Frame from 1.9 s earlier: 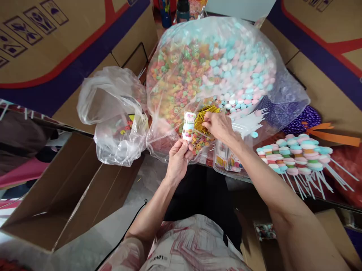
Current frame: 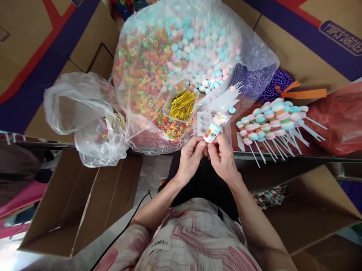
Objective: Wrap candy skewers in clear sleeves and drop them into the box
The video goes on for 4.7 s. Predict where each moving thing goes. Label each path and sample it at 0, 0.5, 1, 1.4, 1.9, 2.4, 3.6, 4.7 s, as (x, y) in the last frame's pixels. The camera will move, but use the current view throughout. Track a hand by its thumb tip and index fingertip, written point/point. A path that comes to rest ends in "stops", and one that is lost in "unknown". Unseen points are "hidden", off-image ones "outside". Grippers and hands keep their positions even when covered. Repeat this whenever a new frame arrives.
wrapped candy skewer: (214, 129) (209, 125) (213, 128) (221, 140) (297, 187) hidden hidden hidden
gold twist tie: (199, 142) (207, 145) (212, 147) (230, 155) (280, 191) hidden hidden hidden
clear printed sleeve: hidden hidden hidden hidden hidden (209, 129) (206, 124) (193, 131)
left hand: (207, 142)/(208, 143) (208, 139)/(201, 144) (205, 134)/(213, 141) (221, 145)/(221, 159) (223, 136)/(220, 129) (209, 125)/(211, 124) (214, 127)/(210, 131) (194, 123)/(188, 124)
right hand: (208, 143)/(212, 147) (211, 145)/(202, 143) (213, 147)/(208, 148) (229, 154)/(222, 155) (275, 189)/(273, 190) (253, 169)/(249, 168) (216, 134)/(219, 145) (205, 133)/(201, 131)

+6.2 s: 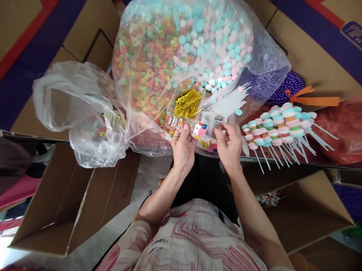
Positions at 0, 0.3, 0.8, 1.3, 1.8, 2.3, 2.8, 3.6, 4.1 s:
clear printed sleeve: (188, 126) (211, 137) (220, 146) (225, 149) (220, 141) (208, 129) (206, 132) stops
pastel candy skewer: hidden hidden hidden hidden hidden (243, 148) (230, 149) (222, 147) (214, 141)
left hand: (190, 124)/(187, 130) (212, 134)/(205, 138) (224, 139)/(216, 144) (231, 142)/(220, 149) (215, 126)/(211, 134) (199, 116)/(199, 127) (204, 121)/(201, 130) (206, 126)/(205, 133) unknown
right hand: (216, 129)/(216, 124) (216, 137)/(217, 148) (238, 150)/(230, 161) (243, 150)/(239, 166) (261, 148)/(258, 149) (254, 166)/(250, 167) (246, 165)/(243, 165) (237, 161)/(231, 162) (227, 155)/(222, 159)

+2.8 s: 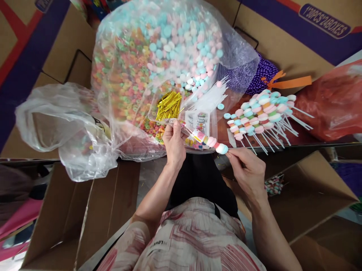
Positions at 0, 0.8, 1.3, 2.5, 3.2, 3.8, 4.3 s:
clear printed sleeve: (184, 129) (184, 131) (187, 130) (165, 123) (147, 119) (156, 117) (175, 118)
pastel candy skewer: (211, 142) (203, 141) (195, 137) (167, 124) (149, 123) (157, 120) (175, 120)
gold twist tie: hidden hidden hidden hidden hidden (184, 106) (171, 133)
right hand: (228, 155)/(225, 155) (218, 153)/(213, 154) (209, 148)/(205, 153) (184, 147)/(185, 154) (180, 109)/(178, 112) (182, 107)/(182, 106) (177, 129)/(183, 135)

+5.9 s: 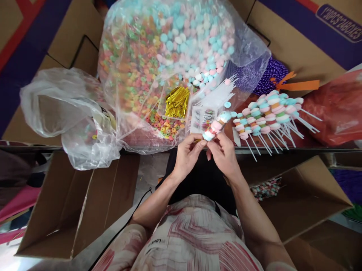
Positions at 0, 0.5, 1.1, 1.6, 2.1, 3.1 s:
clear printed sleeve: (215, 126) (214, 123) (224, 136) (293, 175) hidden hidden
pastel candy skewer: (214, 128) (214, 125) (223, 138) (291, 176) hidden hidden
gold twist tie: (201, 141) (215, 147) (226, 149) (275, 181) hidden hidden
clear printed sleeve: hidden hidden hidden (207, 123) (206, 127) (212, 140)
left hand: (209, 140)/(206, 140) (213, 140)/(207, 144) (217, 139)/(219, 155) (214, 134)/(212, 128) (203, 124)/(202, 126) (217, 134)/(211, 141)
right hand: (206, 140)/(207, 142) (213, 143)/(206, 143) (228, 147)/(225, 149) (272, 181)/(267, 183) (238, 163)/(235, 160) (226, 143)/(226, 157)

